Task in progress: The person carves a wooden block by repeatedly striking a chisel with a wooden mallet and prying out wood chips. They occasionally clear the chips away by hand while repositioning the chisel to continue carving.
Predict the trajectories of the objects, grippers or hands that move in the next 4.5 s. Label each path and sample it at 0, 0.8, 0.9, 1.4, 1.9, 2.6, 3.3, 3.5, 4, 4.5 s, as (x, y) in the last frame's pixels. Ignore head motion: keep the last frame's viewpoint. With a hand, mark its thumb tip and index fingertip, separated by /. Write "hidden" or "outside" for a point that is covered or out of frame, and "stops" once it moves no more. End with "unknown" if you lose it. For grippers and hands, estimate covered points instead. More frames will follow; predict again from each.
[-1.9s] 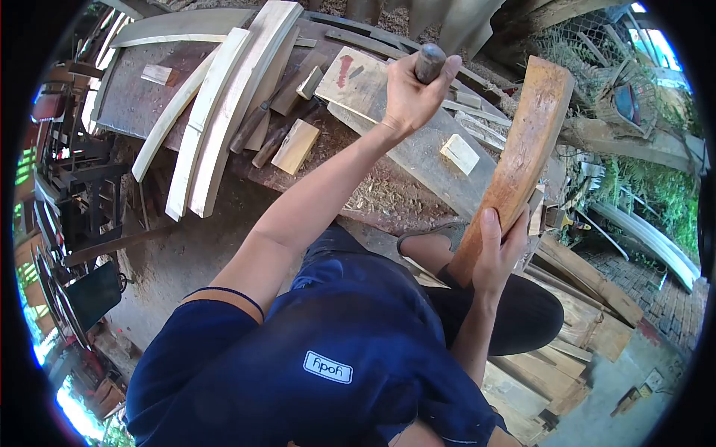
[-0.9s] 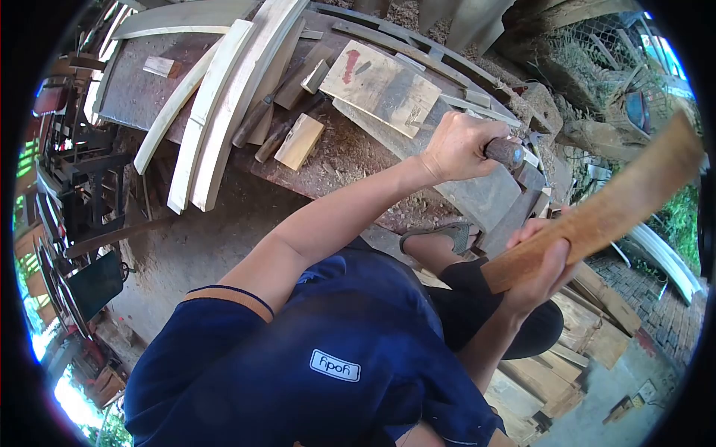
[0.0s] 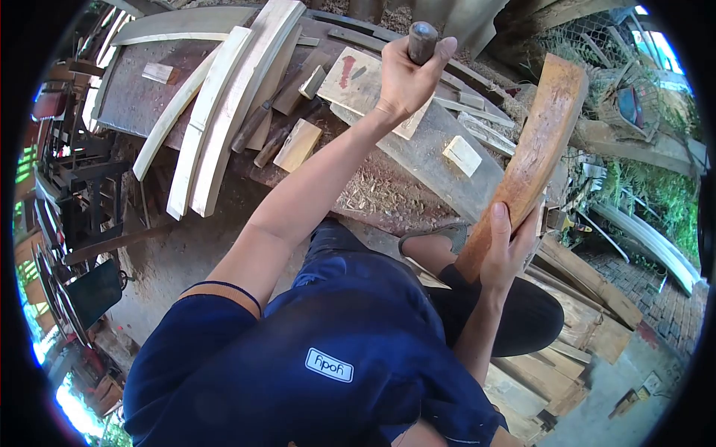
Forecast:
wooden-handled chisel: (420, 51) (476, 136) (473, 130) (458, 100) (441, 76) (479, 152) (477, 142) (473, 137) (473, 137) (460, 123)
curved wooden mallet club: (529, 170) (547, 156) (530, 158) (534, 163) (527, 171) (570, 175) (553, 172) (556, 172) (601, 199) (512, 151)
left hand: (456, 45)/(437, 72) (487, 140)/(484, 132) (492, 134)/(485, 125) (485, 116)/(472, 115) (475, 73)/(457, 88) (486, 160)/(492, 143) (487, 152)/(492, 135) (483, 147)/(487, 129) (481, 146)/(489, 129) (475, 128)/(473, 121)
right hand: (500, 203)/(510, 193) (505, 203)/(529, 181) (507, 201)/(526, 180) (506, 198)/(520, 188) (499, 209)/(508, 196) (547, 204)/(544, 184) (527, 204)/(530, 188) (530, 206)/(529, 183) (563, 228)/(567, 186) (487, 199)/(508, 176)

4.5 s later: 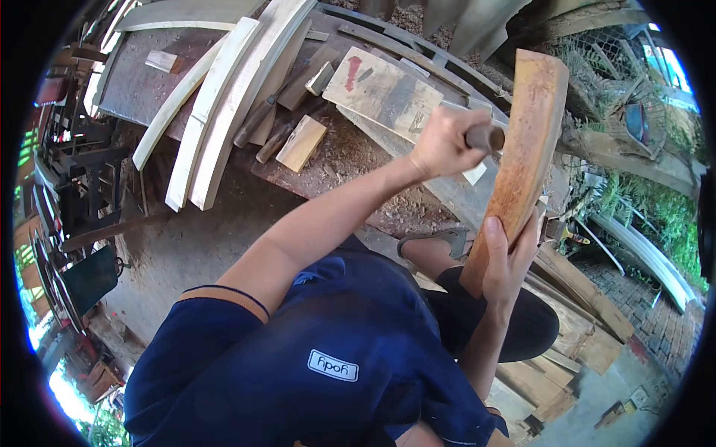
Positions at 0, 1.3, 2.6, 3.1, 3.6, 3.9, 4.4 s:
wooden-handled chisel: (471, 135) (489, 115) (472, 77) (493, 134) (420, 56) (417, 66) (411, 71)
curved wooden mallet club: (521, 170) (594, 198) (533, 180) (561, 157) (523, 168) (521, 182) (520, 183)
left hand: (486, 142)/(484, 135) (520, 115)/(502, 118) (510, 78)/(484, 95) (500, 143)/(504, 129) (434, 27)/(431, 29) (437, 56)/(416, 36) (436, 43)/(418, 57)
right hand: (493, 217)/(515, 194) (542, 223)/(547, 197) (507, 215)/(519, 197) (535, 202)/(555, 182) (504, 203)/(512, 192) (499, 213)/(509, 204) (498, 217)/(504, 210)

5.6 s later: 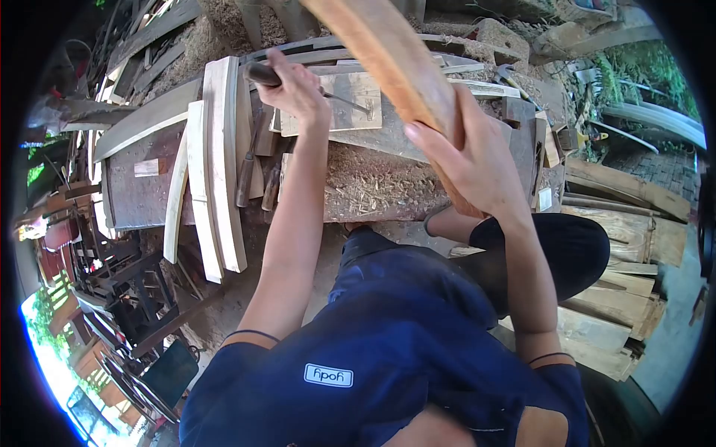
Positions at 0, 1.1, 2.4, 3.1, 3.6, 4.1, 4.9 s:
wooden-handled chisel: (304, 88) (341, 72) (306, 89) (301, 94) (297, 98) (321, 84) (300, 93)
curved wooden mallet club: (412, 84) (392, 30) (443, 108) (346, 46) (460, 99) (443, 87) (417, 82)
left hand: (274, 49)/(284, 65) (354, 50)/(345, 68) (287, 49)/(304, 81) (382, 76)/(378, 85) (261, 61)/(282, 89) (320, 46)/(328, 74) (286, 59)/(289, 77)
right hand: (410, 133)/(441, 98) (384, 77)/(420, 21) (442, 142)/(459, 135) (392, 124)/(431, 60) (455, 135)/(467, 122) (440, 132)/(456, 115) (411, 120)/(441, 99)

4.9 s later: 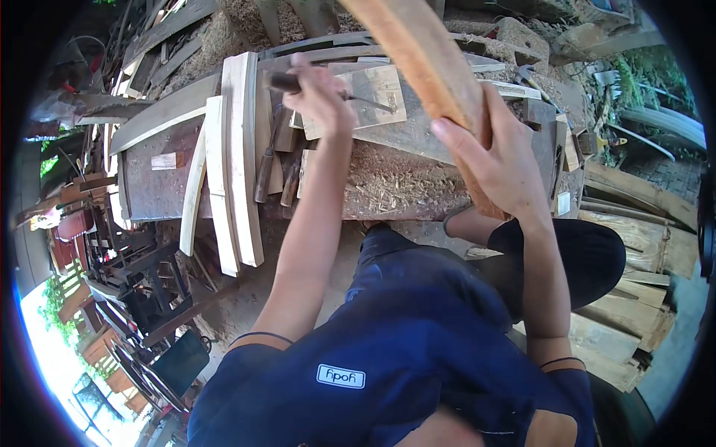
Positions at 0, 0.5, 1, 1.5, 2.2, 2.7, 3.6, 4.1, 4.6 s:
wooden-handled chisel: (322, 91) (323, 69) (328, 61) (342, 56) (316, 91) (334, 65) (327, 72) (324, 75) (337, 72)
curved wooden mallet club: (443, 84) (478, 93) (461, 80) (383, 13) (464, 99) (477, 100) (353, 16) (453, 71) (472, 95)
left hand: (307, 56)/(311, 74) (299, 32)/(314, 62) (327, 26)/(334, 54) (366, 43)/(357, 45) (269, 71)/(283, 83) (307, 23)/(323, 56) (397, 45)/(373, 47) (297, 37)/(307, 57) (307, 30)/(322, 61)
right hand: (438, 123)/(466, 102) (471, 131)/(490, 120) (458, 114)/(479, 100) (409, 70)/(438, 12) (461, 130)/(478, 113) (472, 130)/(486, 119) (408, 72)/(444, 39) (441, 103)/(465, 83) (469, 125)/(484, 117)

